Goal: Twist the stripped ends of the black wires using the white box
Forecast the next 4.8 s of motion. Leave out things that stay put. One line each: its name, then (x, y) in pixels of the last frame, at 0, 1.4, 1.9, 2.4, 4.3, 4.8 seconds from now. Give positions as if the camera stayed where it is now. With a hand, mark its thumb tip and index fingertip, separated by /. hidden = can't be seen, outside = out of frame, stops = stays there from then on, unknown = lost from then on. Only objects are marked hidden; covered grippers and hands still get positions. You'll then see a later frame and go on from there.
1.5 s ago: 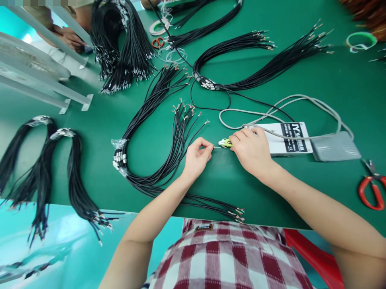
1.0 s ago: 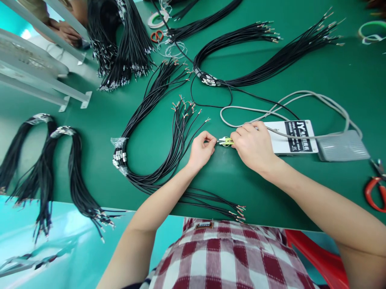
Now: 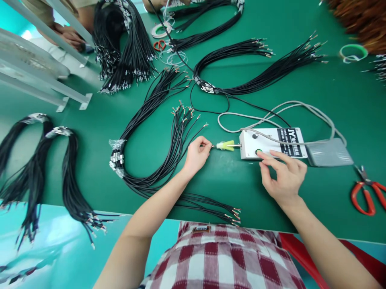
black wire with stripped ends: (172, 173) (187, 147) stops
black wire with stripped ends: hidden (207, 202) (218, 195) (230, 187) (229, 169) (227, 169)
left hand: (213, 144)/(209, 146) (203, 210)/(204, 201) unknown
right hand: (263, 162)/(261, 158) (251, 180)/(244, 179) (251, 180)/(245, 179) (248, 180)/(243, 179) unknown

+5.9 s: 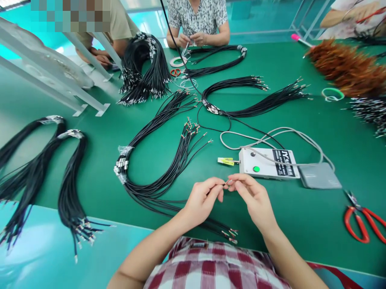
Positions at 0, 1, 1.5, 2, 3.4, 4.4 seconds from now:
left hand: (222, 185)/(226, 191) (221, 184)/(224, 188) (221, 184)/(223, 188) (223, 180)/(222, 185) (228, 182)/(221, 184) (227, 179)/(220, 182)
right hand: (235, 181)/(229, 179) (229, 182)/(227, 182) (226, 179)/(226, 181) (225, 183)/(224, 179) (225, 177)/(222, 180) (225, 176)/(222, 178)

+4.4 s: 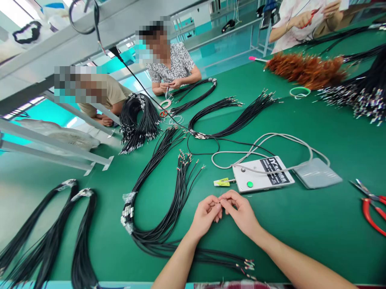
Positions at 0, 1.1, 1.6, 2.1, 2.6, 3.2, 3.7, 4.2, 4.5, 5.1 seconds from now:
black wire with stripped ends: (172, 242) (175, 240) (174, 243) (175, 240) (221, 206) (219, 205) (176, 247) (172, 249) (174, 245) (176, 242)
left hand: (222, 203)/(220, 207) (223, 203)/(220, 208) (223, 203)/(221, 207) (223, 202)/(220, 207) (223, 205)/(222, 211) (220, 205)/(221, 211) (216, 206)/(219, 210) (216, 208)/(219, 216) (217, 212)/(218, 213) (216, 204)/(218, 206)
right hand: (221, 200)/(220, 203) (221, 199)/(220, 203) (221, 199)/(219, 201) (221, 199)/(220, 202) (221, 202)/(223, 206) (220, 203)/(218, 206) (219, 204)/(220, 209) (216, 205)/(214, 205) (218, 209)/(219, 211) (219, 208)/(221, 213)

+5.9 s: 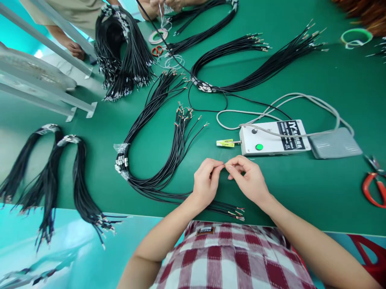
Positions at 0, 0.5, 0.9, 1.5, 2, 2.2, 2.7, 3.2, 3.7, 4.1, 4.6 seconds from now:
black wire with stripped ends: (177, 193) (170, 193) (166, 179) (171, 174) (171, 174) (171, 174) (173, 174) (167, 176) (166, 186) (167, 181) (168, 177)
left hand: (221, 165)/(222, 167) (217, 159)/(217, 163) (210, 145)/(210, 149) (213, 142)/(213, 145) (214, 142)/(214, 145) (214, 142)/(214, 145) (214, 142)/(214, 145) (202, 142)/(202, 144) (215, 155)/(215, 159) (211, 148)/(211, 151) (211, 143)/(211, 146)
right hand: (226, 165)/(226, 169) (224, 159)/(227, 163) (227, 138)/(230, 146) (227, 138)/(232, 148) (230, 138)/(233, 147) (231, 138)/(232, 146) (264, 151)/(263, 149) (260, 159)/(261, 160) (222, 161)/(221, 158) (232, 142)/(232, 143) (234, 140)/(232, 144)

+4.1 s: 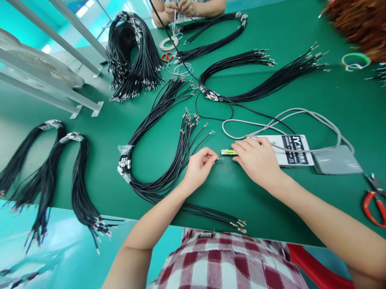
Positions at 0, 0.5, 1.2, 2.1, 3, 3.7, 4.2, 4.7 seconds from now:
black wire with stripped ends: (172, 187) (173, 183) (177, 181) (167, 158) hidden hidden hidden hidden
black wire with stripped ends: hidden hidden hidden hidden (176, 201) (171, 194) (166, 196) (170, 195)
left hand: (217, 157)/(216, 160) (217, 152)/(217, 154) (219, 150)/(219, 153) (161, 115)/(164, 116) (223, 216)/(223, 217) (224, 181)/(220, 180) (219, 175)/(219, 180) (221, 179)/(219, 175)
right hand: (238, 153)/(238, 153) (239, 151)/(237, 154) (247, 156)/(246, 149) (259, 187)/(258, 189) (254, 189)/(250, 187) (236, 179)/(232, 174) (220, 173)/(220, 168) (219, 176)/(220, 178)

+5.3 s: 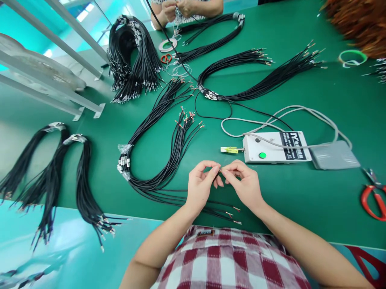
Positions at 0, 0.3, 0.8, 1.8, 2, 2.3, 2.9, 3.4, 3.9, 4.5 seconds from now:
black wire with stripped ends: (175, 190) (176, 190) (176, 191) (174, 182) (174, 182) (172, 183) (179, 162) (189, 164) stops
left hand: (219, 167)/(219, 168) (220, 166)/(217, 168) (220, 168)/(223, 170) (218, 147)/(218, 151) (218, 148)/(219, 151) (218, 148)/(219, 151) (175, 130)/(176, 131) (225, 198)/(228, 197) (223, 177)/(220, 177) (222, 177)/(219, 179)
right hand: (222, 170)/(222, 174) (227, 169)/(224, 170) (224, 168)/(229, 172) (236, 145)/(238, 153) (236, 151)/(237, 148) (271, 168)/(266, 167) (261, 176)/(259, 174) (254, 182)/(249, 179) (227, 175)/(227, 172) (225, 173)/(223, 176)

